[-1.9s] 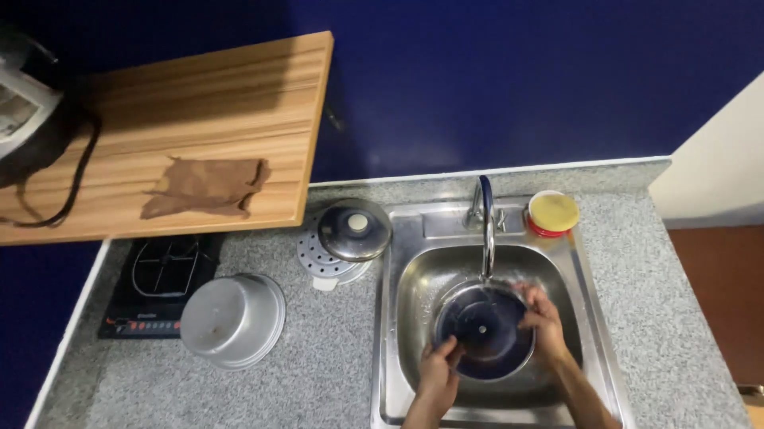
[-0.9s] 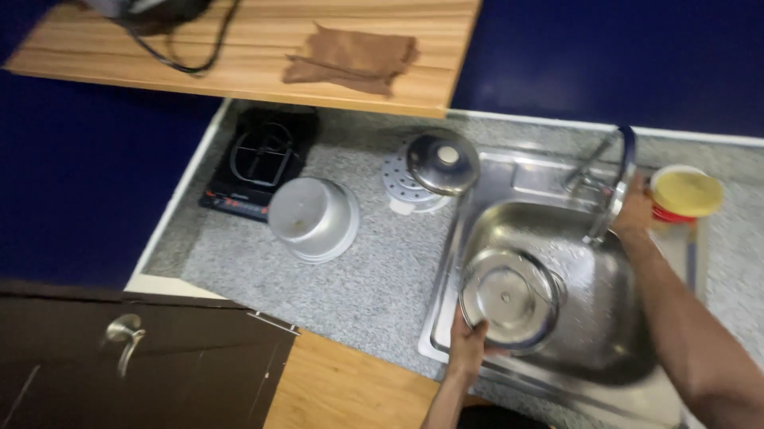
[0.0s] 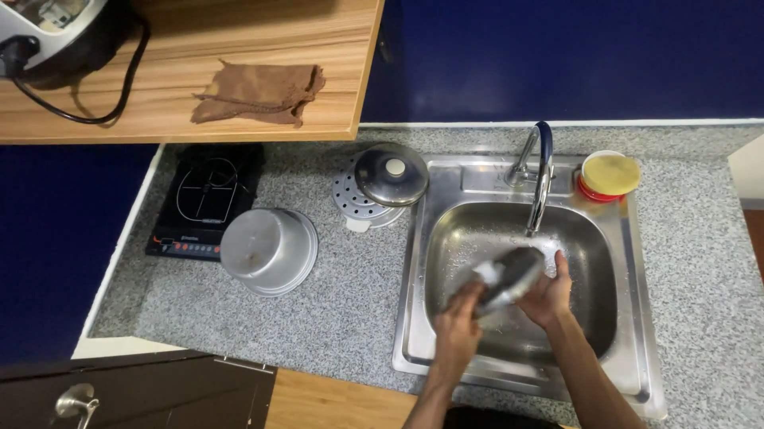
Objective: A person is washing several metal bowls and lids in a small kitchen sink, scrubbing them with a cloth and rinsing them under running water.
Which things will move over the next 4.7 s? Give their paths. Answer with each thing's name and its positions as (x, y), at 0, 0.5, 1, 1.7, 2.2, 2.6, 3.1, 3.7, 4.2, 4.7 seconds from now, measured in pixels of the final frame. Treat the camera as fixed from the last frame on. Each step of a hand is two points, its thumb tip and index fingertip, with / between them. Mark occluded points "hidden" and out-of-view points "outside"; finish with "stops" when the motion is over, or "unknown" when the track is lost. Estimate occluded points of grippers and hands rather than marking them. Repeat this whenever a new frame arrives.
steel pot lid with white knob: (507, 281) (509, 299) (510, 310) (455, 280) (434, 268) (496, 298) (519, 319) (446, 302) (489, 314) (479, 307)
left hand: (474, 315)/(482, 283) (473, 329)/(479, 297) (488, 347)/(504, 315) (446, 342)/(437, 295) (433, 308)/(418, 283) (478, 335)/(480, 331) (503, 359)/(506, 323) (459, 332)/(453, 322) (443, 339)/(459, 300) (447, 320)/(444, 314)
right hand: (557, 251)/(518, 252) (557, 268)/(518, 272) (532, 260)/(504, 268) (536, 260)/(511, 261) (548, 265)/(516, 262) (542, 263)/(513, 265) (540, 263)/(514, 265) (538, 268)/(514, 267) (523, 291)/(518, 290) (519, 287)/(505, 262)

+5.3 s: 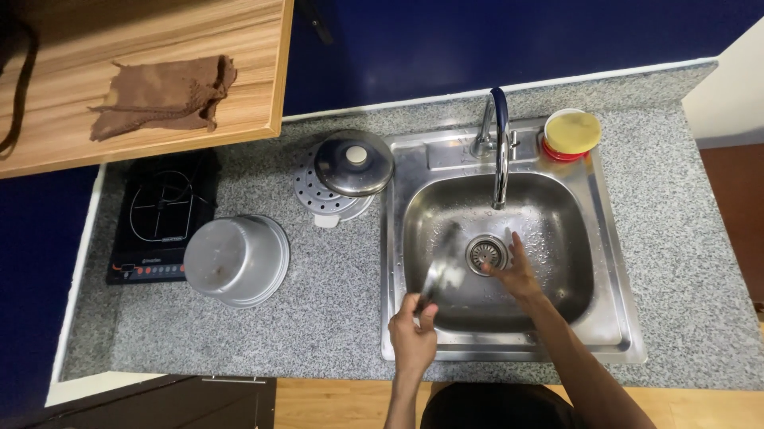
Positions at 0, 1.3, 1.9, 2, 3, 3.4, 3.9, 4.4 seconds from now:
steel pot lid with white knob: (439, 269) (448, 286) (421, 268) (430, 278) (458, 277) (518, 263) (680, 221) (675, 231)
left hand: (432, 302)/(430, 305) (433, 310)/(430, 312) (430, 301)/(425, 308) (432, 302)/(428, 310) (448, 320)/(461, 318) (436, 315)/(444, 290) (420, 305)/(417, 286) (344, 298)/(337, 286)
right hand: (481, 266)/(515, 233) (481, 261)/(475, 237) (481, 269)/(508, 223) (481, 269)/(508, 223) (511, 269)/(499, 252) (573, 272)/(565, 268) (693, 266)/(701, 261) (685, 270)/(694, 279)

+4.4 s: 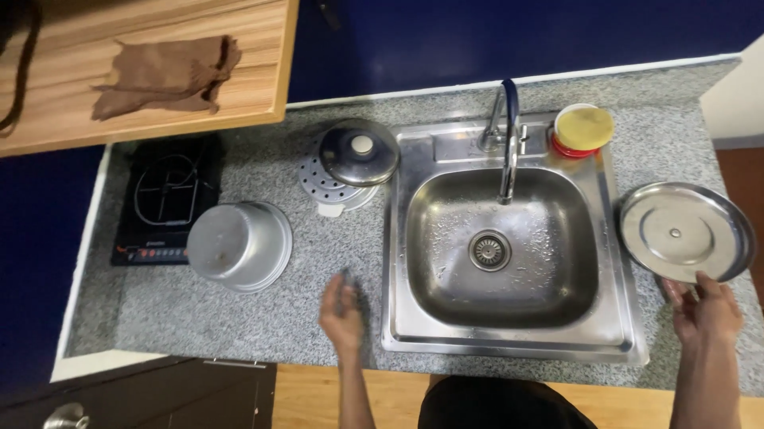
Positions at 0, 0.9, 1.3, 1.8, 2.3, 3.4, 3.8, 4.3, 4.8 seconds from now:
larger grey metal pot: (236, 244) (238, 240) (237, 240) (242, 245) (306, 266) (494, 283) (492, 283) (485, 281) (471, 276)
smaller metal pot with wide rim: hidden hidden hidden hidden hidden (466, 265) (479, 278) (473, 276) (460, 270)
left hand: (345, 288)/(338, 276) (267, 281)/(266, 285) (261, 275)/(262, 286) (268, 281)/(265, 286) (315, 316)/(309, 310) (423, 318)/(426, 305) (438, 333)/(449, 324) (442, 328)/(458, 322) (454, 332)/(457, 323)
right hand: (692, 273)/(701, 282) (702, 281)/(708, 287) (689, 274)/(697, 280) (709, 279)/(745, 291) (561, 267)/(559, 252) (533, 247)/(501, 260) (529, 245)/(498, 251) (518, 251)/(497, 246) (504, 249)/(492, 236)

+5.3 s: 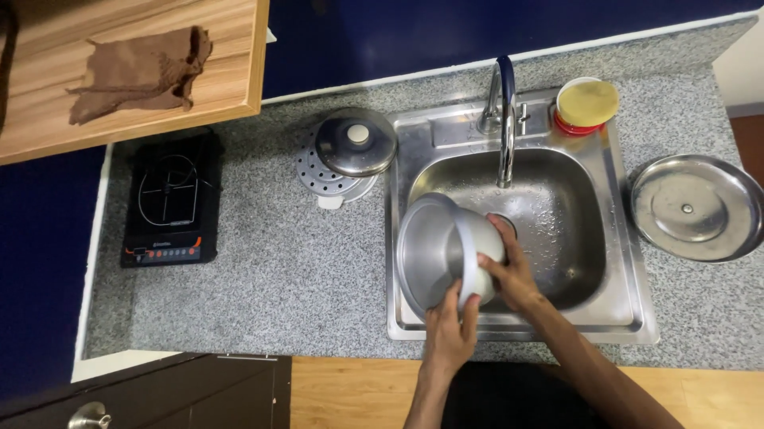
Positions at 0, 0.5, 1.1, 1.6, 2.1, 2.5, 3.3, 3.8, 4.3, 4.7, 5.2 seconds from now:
larger grey metal pot: (480, 253) (474, 255) (484, 270) (480, 276) (492, 283) (504, 258) (521, 264) (522, 263) (517, 259) (519, 266) (476, 276)
smaller metal pot with wide rim: (434, 255) (433, 245) (445, 257) (432, 266) (424, 279) (319, 268) (319, 252) (333, 251) (348, 248) stops
left hand: (473, 297)/(468, 279) (435, 290)/(446, 304) (444, 304)/(450, 279) (432, 314)/(434, 287) (387, 325)/(389, 302) (307, 311)/(292, 296) (332, 284)/(316, 277) (351, 279)/(338, 269) (390, 278)/(383, 265) (400, 278)/(386, 264) (441, 301)/(441, 281)
right hand: (478, 258)/(489, 218) (496, 273)/(496, 221) (519, 269)/(482, 249) (522, 271)/(478, 255) (523, 271)/(477, 257) (572, 246)/(523, 236) (578, 246)/(537, 232) (584, 246)/(548, 229) (572, 247)/(541, 228) (539, 246)/(515, 227) (523, 226)/(513, 209)

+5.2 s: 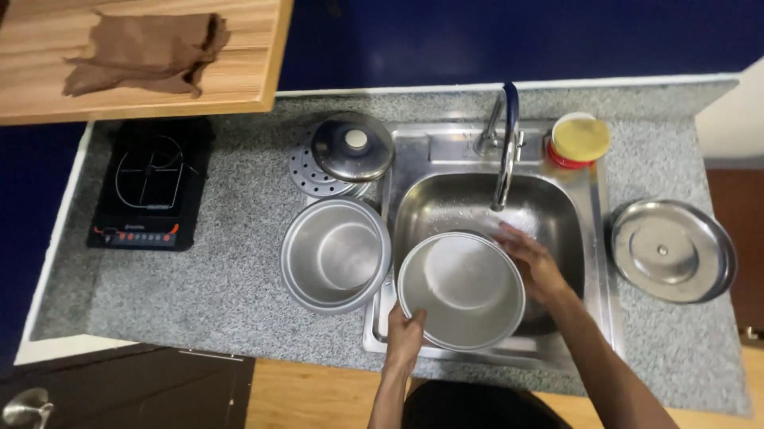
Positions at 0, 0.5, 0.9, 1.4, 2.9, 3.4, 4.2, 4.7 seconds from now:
larger grey metal pot: (461, 290) (482, 254) (481, 247) (473, 242) (492, 232) (467, 235) (491, 253) (490, 237)
left hand: (423, 311)/(425, 291) (450, 282)/(440, 262) (448, 276)/(433, 251) (442, 271)/(417, 244) (462, 199)/(465, 185) (445, 250)/(416, 213) (493, 203)/(490, 195) (444, 201)/(449, 211)
right hand: (510, 245)/(502, 228) (521, 151)/(520, 139) (520, 153)/(523, 143) (488, 191)/(494, 182) (539, 225)/(533, 188) (486, 211)/(500, 204) (512, 219)/(510, 238) (481, 190)/(484, 186)

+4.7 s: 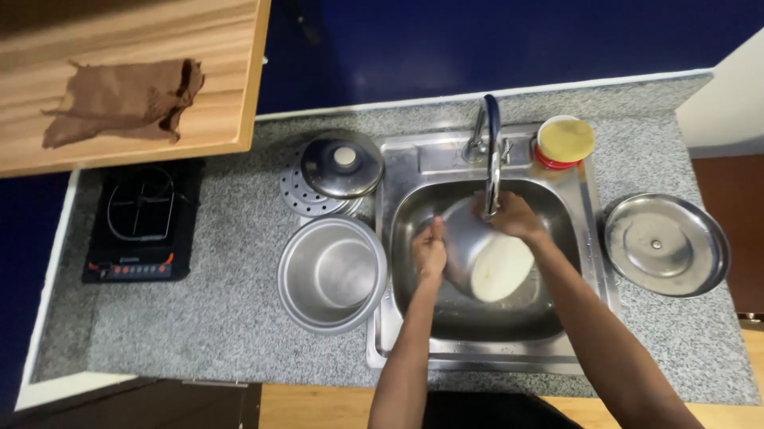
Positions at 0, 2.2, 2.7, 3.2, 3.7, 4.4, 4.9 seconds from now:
larger grey metal pot: (487, 250) (481, 244) (468, 238) (473, 246) (473, 272) (476, 247) (486, 292)
left hand: (439, 218)/(445, 226) (474, 274)/(475, 272) (492, 273)/(492, 271) (492, 273)/(494, 267) (511, 329)/(493, 323) (473, 291)/(472, 288) (484, 307)/(478, 285)
right hand: (474, 205)/(477, 200) (452, 213)/(463, 192) (449, 225)/(460, 200) (445, 241)/(460, 210) (466, 270)/(474, 230) (448, 265)/(463, 222) (457, 238)/(459, 228)

